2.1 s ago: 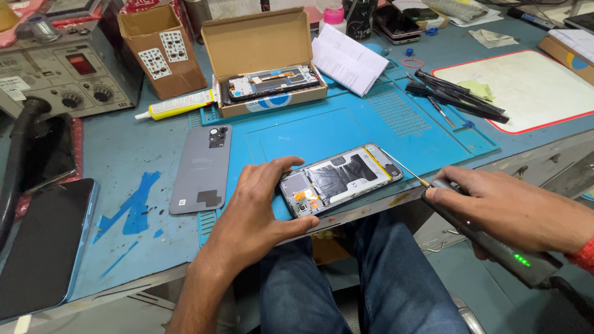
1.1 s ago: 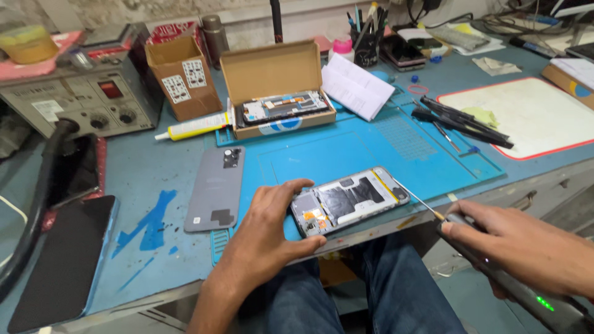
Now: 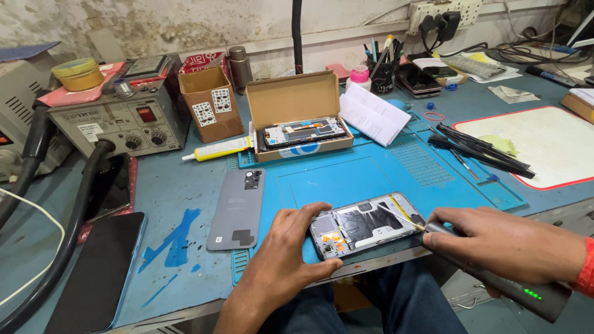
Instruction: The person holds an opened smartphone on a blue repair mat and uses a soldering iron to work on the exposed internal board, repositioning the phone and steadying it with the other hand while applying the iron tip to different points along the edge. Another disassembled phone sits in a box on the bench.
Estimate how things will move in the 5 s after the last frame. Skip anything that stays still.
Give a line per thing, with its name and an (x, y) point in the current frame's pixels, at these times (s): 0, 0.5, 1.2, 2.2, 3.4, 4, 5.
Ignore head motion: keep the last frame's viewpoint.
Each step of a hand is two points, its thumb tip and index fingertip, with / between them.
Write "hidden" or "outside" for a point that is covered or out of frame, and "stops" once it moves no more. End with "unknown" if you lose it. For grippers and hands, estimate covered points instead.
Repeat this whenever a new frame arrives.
dark handheld electric tool with thin metal tip: (487, 269) (454, 270) (439, 209) (438, 199) (435, 200) (432, 205) (430, 213)
left hand: (338, 267)/(327, 205) (341, 268)/(320, 192) (343, 269)/(314, 181) (342, 267)/(312, 179) (342, 268)/(314, 181) (332, 219)/(339, 212) (322, 228)/(315, 229)
right hand: (438, 239)/(448, 242) (422, 261)/(400, 248) (421, 227)/(412, 201) (432, 216)/(409, 196) (429, 218)/(406, 195) (420, 229)/(402, 193) (420, 239)/(399, 208)

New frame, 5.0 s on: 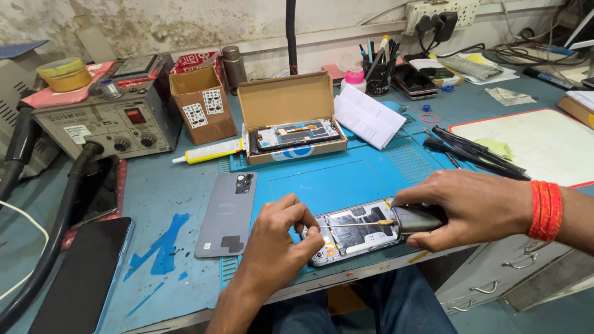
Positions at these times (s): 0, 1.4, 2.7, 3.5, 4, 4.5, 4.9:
dark handheld electric tool with thin metal tip: (425, 219) (425, 216) (456, 219) (436, 233) (420, 234) (432, 237) (430, 244)
left hand: (315, 234)/(308, 235) (305, 221)/(301, 225) (243, 183)/(243, 189) (315, 231)/(314, 227) (294, 221)/(296, 220) (234, 192)/(238, 190) (303, 237)/(307, 228)
right hand: (415, 245)/(393, 213) (412, 254)/(394, 196) (436, 255)/(420, 207) (415, 267)/(409, 231) (409, 265)/(403, 211) (423, 264)/(423, 224) (415, 273)/(404, 227)

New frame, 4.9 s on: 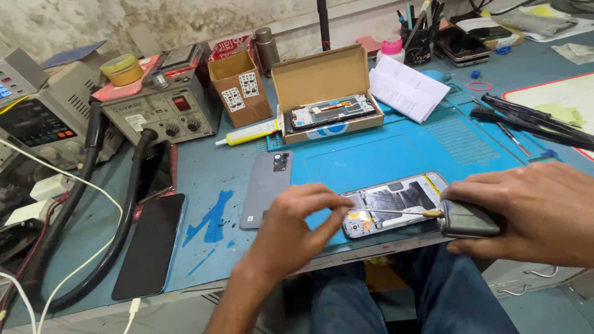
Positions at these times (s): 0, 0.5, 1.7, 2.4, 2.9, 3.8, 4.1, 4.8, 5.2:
dark handheld electric tool with thin metal tip: (477, 221) (479, 238) (502, 276) (512, 250) (490, 255) (477, 187) (490, 184) (504, 207) (495, 213)
left hand: (341, 212)/(345, 204) (334, 221)/(336, 219) (327, 231)/(324, 230) (264, 212)/(273, 208) (319, 210)/(327, 212) (266, 205)/(260, 204) (248, 197)/(242, 195) (375, 270)/(346, 189) (368, 271)/(337, 200)
right hand: (459, 250)/(448, 204) (455, 273)/(446, 229) (464, 295)/(445, 271) (475, 291)/(462, 240) (462, 290)/(450, 246) (462, 211)/(461, 186) (480, 209)/(471, 183) (499, 229)/(471, 200) (492, 233)/(465, 207)

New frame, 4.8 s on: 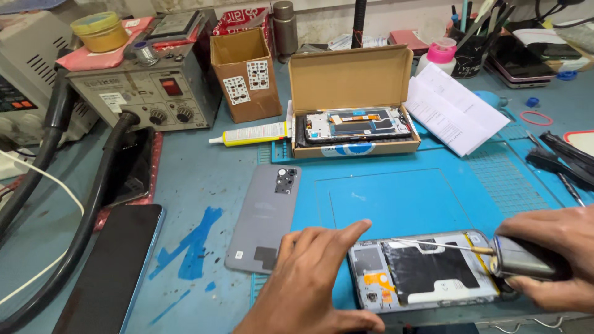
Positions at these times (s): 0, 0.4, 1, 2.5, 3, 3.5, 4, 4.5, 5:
dark handheld electric tool with thin metal tip: (533, 260) (523, 267) (509, 268) (482, 240) (478, 246) (490, 252) (486, 240) (479, 245) (464, 254)
left hand: (384, 333)/(361, 224) (373, 326)/(346, 230) (364, 314)/(340, 234) (365, 308)/(346, 207) (364, 264)/(363, 224) (342, 245)/(337, 244) (370, 248)/(372, 242) (351, 226)/(351, 220) (345, 219)/(344, 214)
right hand: (523, 284)/(493, 243) (516, 290)/(486, 250) (503, 294)/(477, 254) (469, 271)/(464, 233) (464, 279)/(460, 226) (473, 286)/(465, 231) (469, 273)/(462, 220) (454, 271)/(455, 227) (431, 276)/(441, 230)

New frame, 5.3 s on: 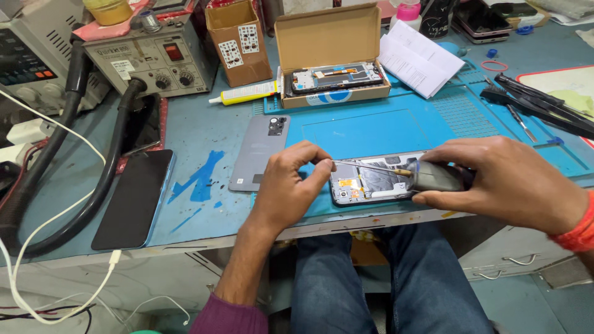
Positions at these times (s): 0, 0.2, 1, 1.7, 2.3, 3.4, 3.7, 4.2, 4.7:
dark handheld electric tool with thin metal tip: (444, 178) (463, 172) (454, 171) (449, 166) (443, 166) (427, 167) (426, 170) (430, 179) (434, 185)
left hand: (333, 164)/(332, 160) (361, 211)/(342, 144) (351, 225)/(329, 125) (357, 227)/(323, 115) stops
right hand: (419, 200)/(428, 162) (436, 194)/(445, 162) (440, 197)/(442, 166) (435, 191)/(436, 158) (430, 190)/(433, 163) (417, 189)/(428, 166) (417, 195)/(421, 168) (424, 204)/(426, 175) (424, 212)/(425, 181)

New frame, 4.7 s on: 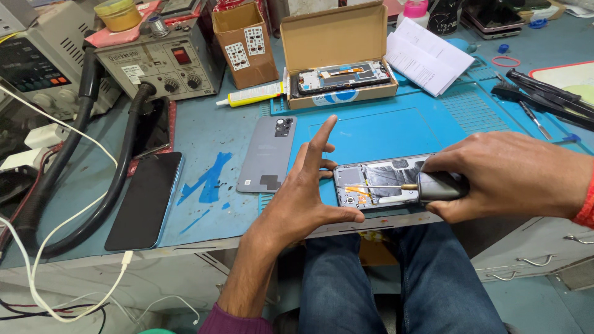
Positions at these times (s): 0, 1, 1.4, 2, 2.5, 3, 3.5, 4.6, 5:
dark handheld electric tool with thin metal tip: (445, 186) (455, 202) (456, 209) (455, 210) (455, 211) (453, 210) (457, 209) (469, 203) (464, 202)
left hand: (366, 228)/(334, 119) (359, 232)/(341, 125) (358, 231)/(344, 126) (358, 228)/(350, 133) (355, 224)/(348, 177) (350, 221)/(343, 190) (344, 207)/(341, 198) (341, 206)/(339, 198) (335, 194)/(333, 191)
right hand: (434, 213)/(435, 181) (446, 229)/(439, 191) (443, 238)/(433, 194) (446, 238)/(440, 201) (445, 240)/(445, 202) (442, 238)/(443, 202) (444, 236)/(444, 198) (464, 233)/(449, 188) (446, 232)/(439, 187)

